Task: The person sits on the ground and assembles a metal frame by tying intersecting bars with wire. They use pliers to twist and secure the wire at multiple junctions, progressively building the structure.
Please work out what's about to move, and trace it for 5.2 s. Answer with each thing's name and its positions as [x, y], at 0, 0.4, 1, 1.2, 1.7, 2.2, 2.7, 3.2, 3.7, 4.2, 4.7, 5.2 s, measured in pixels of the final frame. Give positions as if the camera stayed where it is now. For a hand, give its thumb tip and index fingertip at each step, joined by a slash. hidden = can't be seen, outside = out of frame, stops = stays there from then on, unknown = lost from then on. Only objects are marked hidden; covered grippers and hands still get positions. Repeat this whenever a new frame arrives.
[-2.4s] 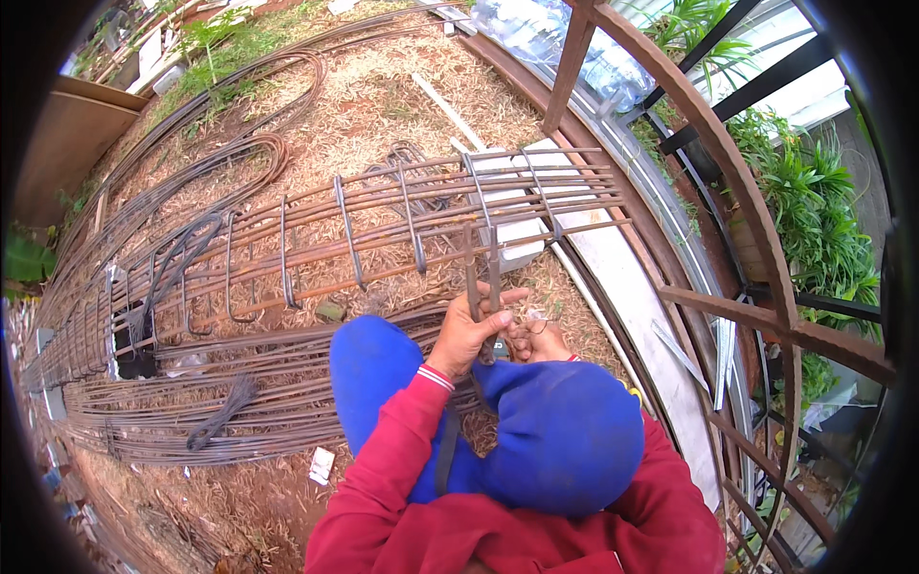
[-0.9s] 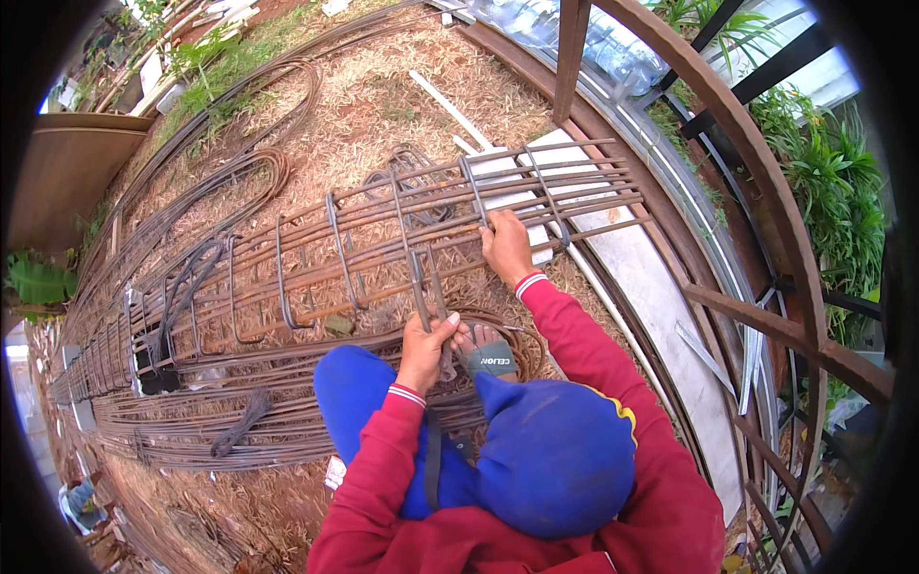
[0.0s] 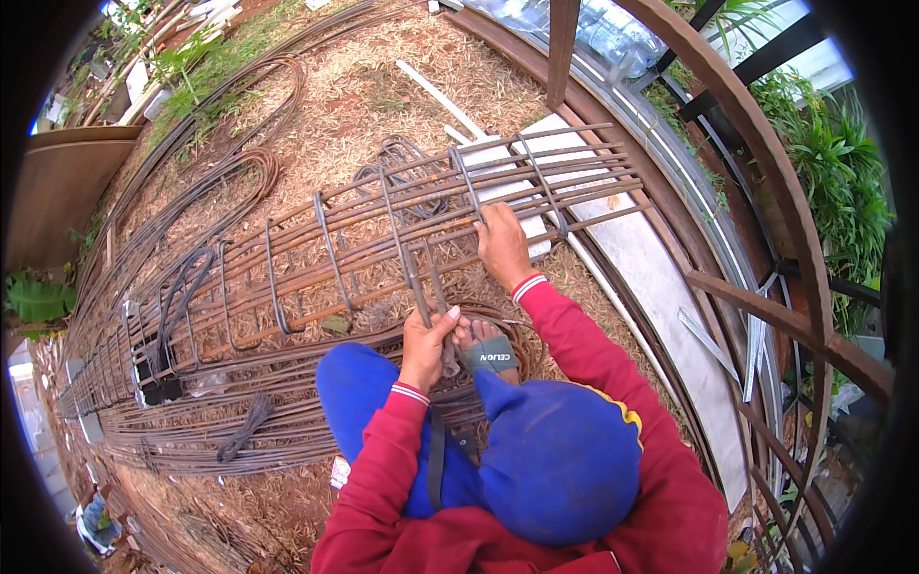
long-handled steel pliers: [432, 306] [391, 317] [392, 311] [389, 316] [406, 325] [429, 317] [402, 316] [400, 319] [404, 317] [421, 315] [392, 316] [394, 309]
short piece of thin tie wire: hidden hidden hidden hidden [427, 315] [449, 316] [434, 312] [432, 319] [440, 322] [435, 332] [434, 329] [442, 323]
left hand: [453, 309]/[448, 306] [400, 302]/[388, 298] [398, 299]/[389, 284] [401, 305]/[392, 289] [426, 317]/[422, 316] [454, 320]/[447, 312] [426, 314]/[421, 305] [419, 316]/[414, 308] [435, 324]/[418, 313] [424, 329]/[412, 317] [419, 321]/[405, 313] [426, 311]/[411, 306]
right hand: [478, 230]/[479, 215] [450, 280]/[448, 266] [408, 174]/[410, 167] [407, 172]/[414, 170] [426, 305]/[426, 296] [444, 308]/[446, 306] [438, 306]/[439, 307] [442, 322]/[440, 317] [450, 321]/[448, 315] [443, 336]/[444, 339] [444, 323]/[443, 325] [457, 328]/[450, 334]

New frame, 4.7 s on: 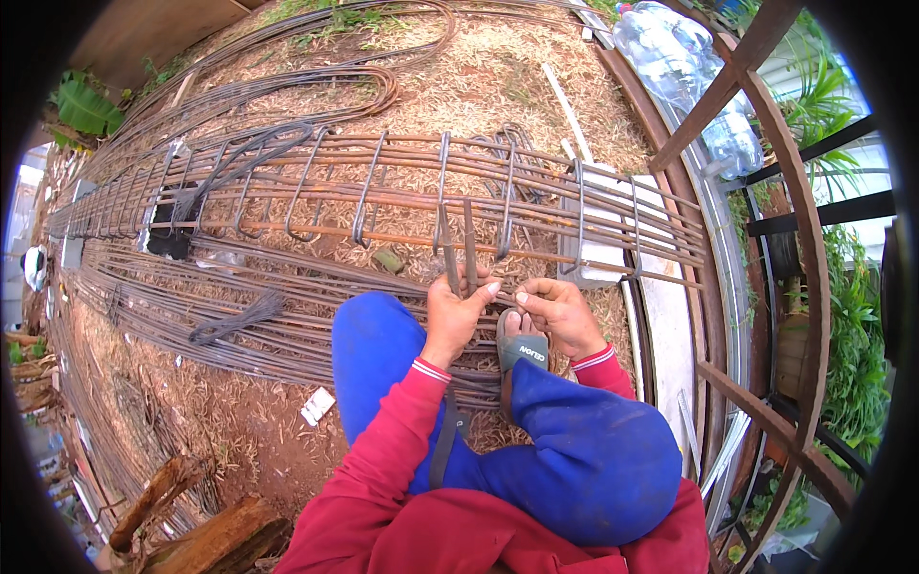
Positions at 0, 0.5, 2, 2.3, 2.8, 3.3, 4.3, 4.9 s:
long-handled steel pliers: [462, 273] [471, 267] [578, 331] [579, 341] [582, 332] stops
short piece of thin tie wire: [507, 298] [512, 298] [525, 298] [533, 294] [548, 288] [550, 289] [559, 287] [571, 272]
left hand: [496, 285]/[483, 274] [504, 280]/[491, 270] [517, 292]/[525, 285] [528, 289]/[526, 275] [543, 271]/[542, 266] [545, 277]/[550, 281] [554, 291]/[556, 286] [561, 289]/[559, 278]
right hand: [521, 296]/[517, 299] [524, 307]/[512, 311] [590, 344]/[599, 336] [579, 355]/[598, 347] [547, 322]/[540, 326] [555, 303]/[554, 295] [591, 216]/[594, 217] [593, 248]/[590, 242]

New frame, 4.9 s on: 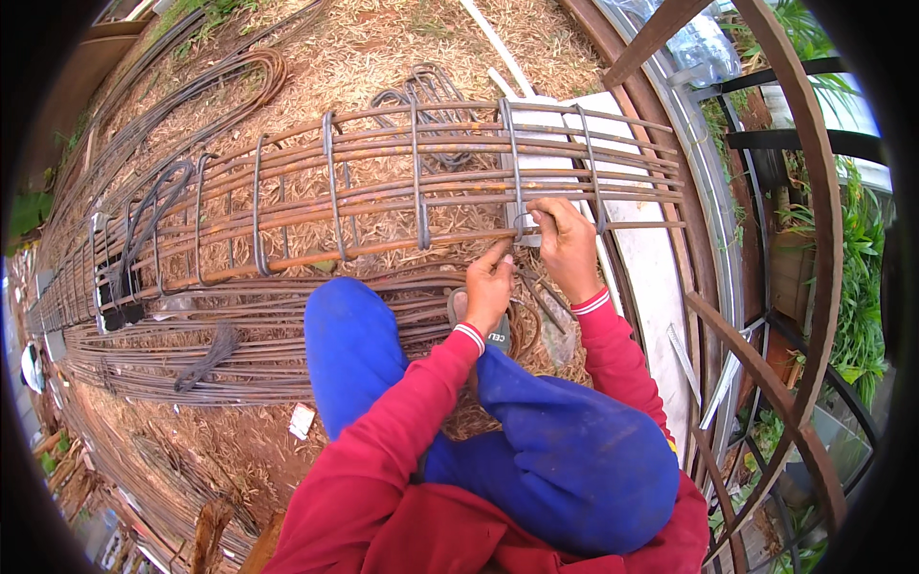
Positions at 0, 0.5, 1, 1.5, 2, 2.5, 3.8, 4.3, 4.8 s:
left hand: [513, 256]/[510, 239] [514, 246]/[512, 237] [514, 232]/[510, 245] [510, 231]/[507, 248] [511, 230]/[509, 245] [510, 231]/[509, 248] [515, 234]/[511, 243] [516, 238]/[509, 244] [518, 242]/[509, 244]
right hand: [540, 212]/[535, 206] [541, 261]/[537, 251] [530, 262]/[530, 256] [538, 264]/[533, 267] [548, 246]/[542, 245] [528, 237]/[529, 239] [533, 211]/[539, 217] [535, 205]/[540, 206] [533, 208]/[535, 211]

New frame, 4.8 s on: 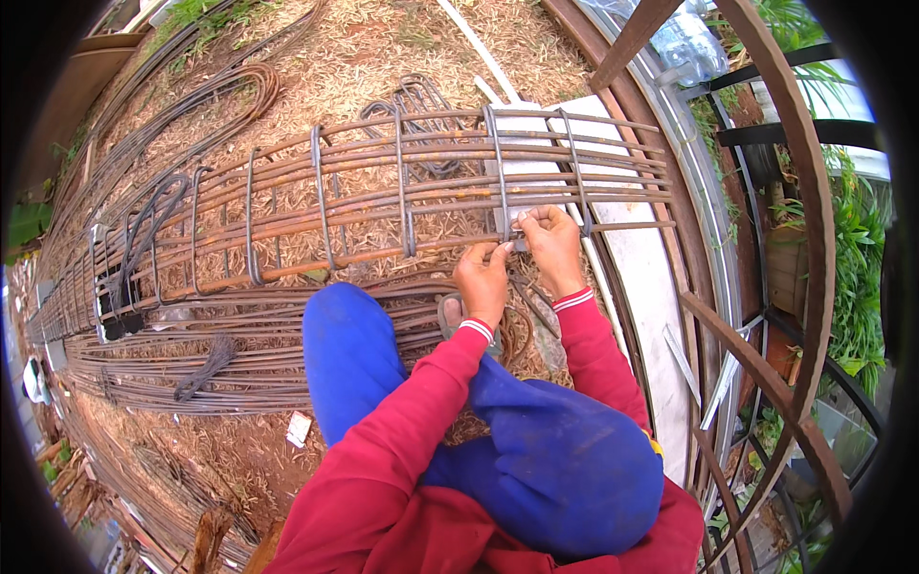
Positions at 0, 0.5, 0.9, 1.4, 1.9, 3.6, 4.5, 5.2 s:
short piece of thin tie wire: [514, 237] [512, 236] [514, 247] [508, 248] [508, 249] [505, 258] [505, 251] [511, 246]
left hand: [507, 247]/[498, 250] [510, 248]/[497, 250] [504, 248]/[493, 247] [500, 256]/[498, 245] [502, 259]/[494, 243] [509, 248]/[504, 258] [490, 245]/[472, 250] [494, 133]/[483, 103]
right hand: [520, 213]/[522, 216] [516, 215]/[516, 211] [524, 245]/[523, 239] [521, 250]/[513, 245] [515, 255]/[515, 242] [500, 277]/[494, 289] [535, 302]/[550, 281] [535, 320]/[544, 302]

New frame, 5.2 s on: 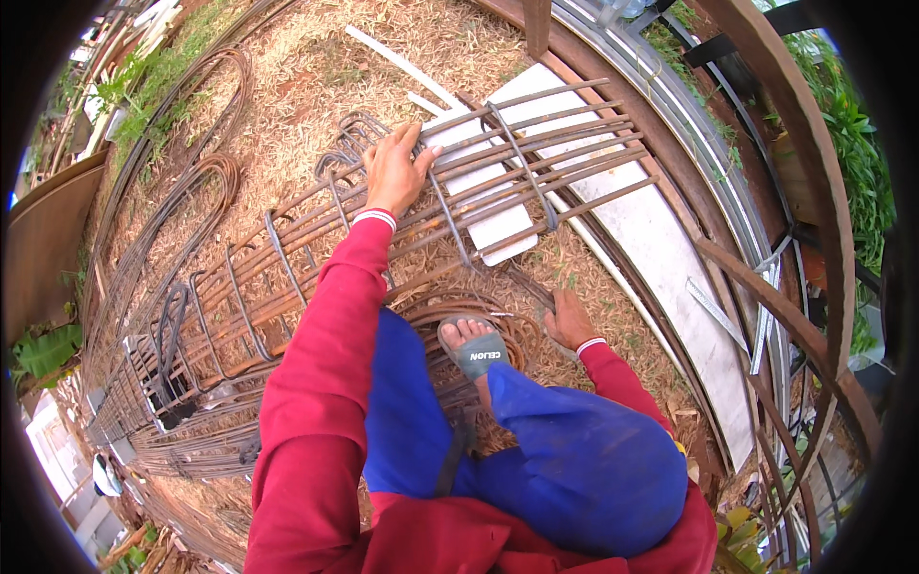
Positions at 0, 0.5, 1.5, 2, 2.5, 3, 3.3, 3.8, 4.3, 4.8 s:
long-handled steel pliers: [536, 290] [537, 294] [523, 297] [519, 302] [511, 306] [526, 308] [525, 302] [517, 300] [525, 298] [529, 285]
left hand: [436, 151]/[416, 124] [444, 144]/[425, 120] [447, 144]/[432, 122] [440, 141]/[428, 119] [452, 206]/[441, 218] [523, 264]/[530, 277] [526, 262]/[535, 279] [443, 134]/[427, 120] [436, 142]/[427, 123] [436, 138]/[430, 123]
right hand: [547, 314]/[552, 293] [572, 339]/[563, 321] [541, 330]/[558, 322] [519, 325]/[531, 322] [529, 315]/[522, 345] [518, 362]/[522, 318] [538, 337]/[548, 319] [534, 335]/[544, 312] [556, 324]/[557, 311] [572, 302]/[576, 299]

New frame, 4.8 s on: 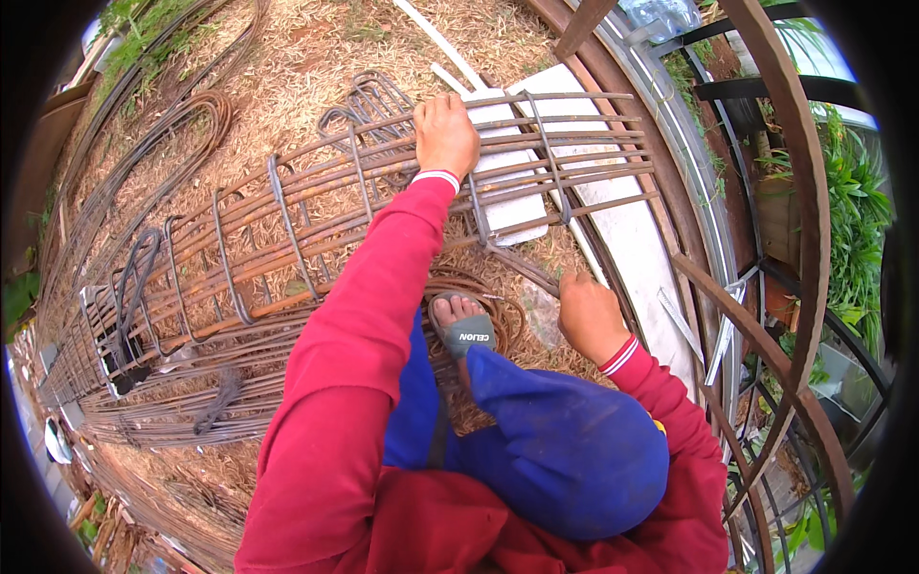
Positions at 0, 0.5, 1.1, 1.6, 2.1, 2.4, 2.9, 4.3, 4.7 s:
long-handled steel pliers: [530, 273] [522, 287] [506, 290] [504, 291] [515, 290] [518, 292] [521, 300] [516, 291] [520, 291]
left hand: [460, 113]/[456, 98] [461, 114]/[455, 100] [460, 117]/[455, 97] [459, 117]/[453, 97] [460, 116]/[454, 97] [460, 117]/[453, 98] [461, 117]/[455, 99] [463, 116]/[460, 102] [510, 267]/[490, 272]
right hand: [569, 294]/[573, 292] [523, 309]/[535, 333] [495, 325]/[503, 322] [493, 333]/[499, 310] [518, 334]/[533, 302] [517, 330]/[536, 307] [521, 340]/[528, 318] [526, 334]/[523, 343] [525, 337]/[521, 342]

